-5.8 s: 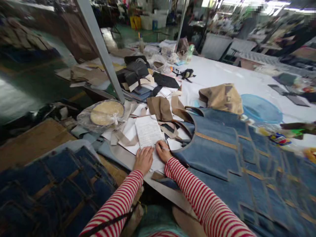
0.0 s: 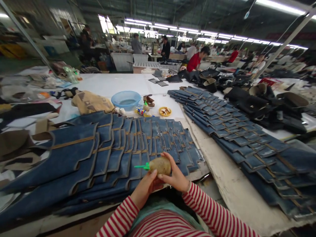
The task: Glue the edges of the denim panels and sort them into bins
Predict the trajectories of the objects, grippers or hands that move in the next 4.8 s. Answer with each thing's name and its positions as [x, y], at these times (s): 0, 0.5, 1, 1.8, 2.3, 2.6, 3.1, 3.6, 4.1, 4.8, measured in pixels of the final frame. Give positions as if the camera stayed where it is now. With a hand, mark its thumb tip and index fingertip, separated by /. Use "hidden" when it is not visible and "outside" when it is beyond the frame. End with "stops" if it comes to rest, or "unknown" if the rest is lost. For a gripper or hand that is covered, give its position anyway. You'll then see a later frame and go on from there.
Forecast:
glue squeeze bottle with green nozzle: [159, 166] [170, 139] [165, 129] [161, 127] [161, 128] [161, 128] [161, 129] [162, 135] [163, 140] [164, 142]
left hand: [156, 170]/[162, 168] [128, 163]/[129, 156] [127, 166]/[127, 158] unknown
right hand: [161, 178]/[164, 153] [173, 133]/[172, 134] [163, 126]/[165, 122] [159, 126]/[161, 121] [159, 127]/[161, 123] [159, 127]/[161, 123] [159, 129]/[161, 124] [161, 134]/[162, 130] [162, 138]/[162, 134] [164, 143]/[164, 136]

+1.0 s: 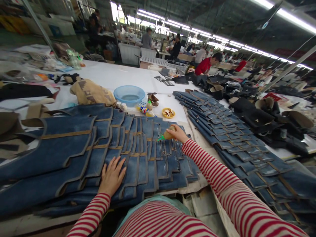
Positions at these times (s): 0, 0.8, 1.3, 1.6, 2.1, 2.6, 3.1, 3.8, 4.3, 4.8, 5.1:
glue squeeze bottle with green nozzle: [169, 134] [165, 131] [164, 132] [164, 132] [164, 133] [165, 140] [166, 146] [168, 149] [167, 150] [168, 160] [169, 169]
right hand: [167, 130]/[170, 126] [163, 130]/[165, 124] [163, 130]/[165, 125] [163, 131]/[165, 125] [163, 132]/[164, 127] [164, 138]/[165, 134] [165, 143]/[165, 138] [167, 149]/[167, 141] [166, 153]/[166, 142] [168, 161]/[167, 150] [169, 171]/[167, 159]

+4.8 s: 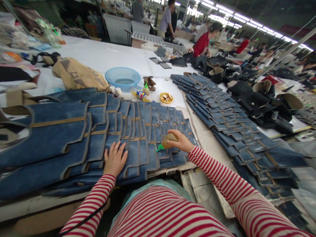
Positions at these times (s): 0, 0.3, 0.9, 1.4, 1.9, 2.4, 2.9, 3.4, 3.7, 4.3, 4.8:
glue squeeze bottle with green nozzle: [169, 141] [170, 149] [171, 159] [169, 148] [169, 148] [167, 136] [164, 128] [163, 120] [165, 126] [162, 132] [161, 129]
right hand: [168, 142]/[167, 133] [169, 151]/[167, 141] [170, 164]/[168, 150] [168, 153]/[167, 141] [169, 153]/[167, 141] [166, 141]/[166, 130] [163, 132]/[163, 123] [162, 123]/[163, 116] [164, 126]/[164, 119] [161, 134]/[160, 125] [161, 134]/[159, 124]

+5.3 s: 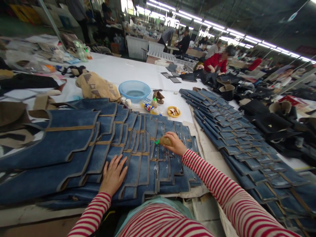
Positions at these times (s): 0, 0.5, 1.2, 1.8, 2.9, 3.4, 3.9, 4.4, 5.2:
glue squeeze bottle with green nozzle: [165, 141] [165, 135] [166, 121] [165, 118] [164, 134] [163, 143] [164, 153] [164, 161] [164, 168]
right hand: [164, 146]/[163, 137] [164, 140]/[163, 131] [164, 124]/[164, 117] [162, 121]/[164, 114] [163, 135]/[165, 128] [162, 143]/[163, 136] [164, 152]/[164, 144] [164, 164]/[163, 153] [165, 173]/[163, 160]

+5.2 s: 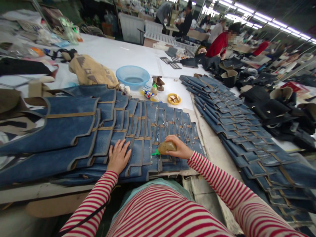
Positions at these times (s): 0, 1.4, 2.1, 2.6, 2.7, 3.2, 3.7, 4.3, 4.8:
glue squeeze bottle with green nozzle: [166, 148] [162, 126] [161, 119] [160, 117] [160, 118] [160, 120] [161, 126] [161, 131] [163, 146]
right hand: [167, 153]/[165, 142] [162, 129]/[161, 121] [160, 122]/[161, 115] [159, 119]/[160, 112] [159, 120]/[160, 113] [159, 121]/[159, 114] [159, 125]/[160, 120] [161, 130]/[161, 124] [163, 149]/[161, 140]

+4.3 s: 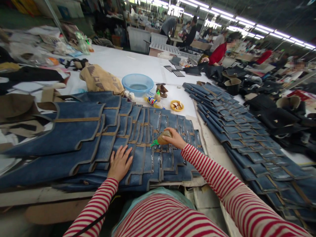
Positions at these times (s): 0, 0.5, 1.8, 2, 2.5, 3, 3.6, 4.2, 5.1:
glue squeeze bottle with green nozzle: [164, 138] [165, 155] [161, 134] [161, 130] [159, 125] [159, 122] [157, 115] [155, 105] [155, 104]
right hand: [164, 138]/[164, 132] [165, 158]/[164, 148] [160, 138]/[160, 129] [160, 135]/[161, 126] [159, 129]/[158, 121] [159, 127]/[158, 118] [156, 119]/[156, 111] [153, 108]/[153, 100] [153, 107]/[154, 99]

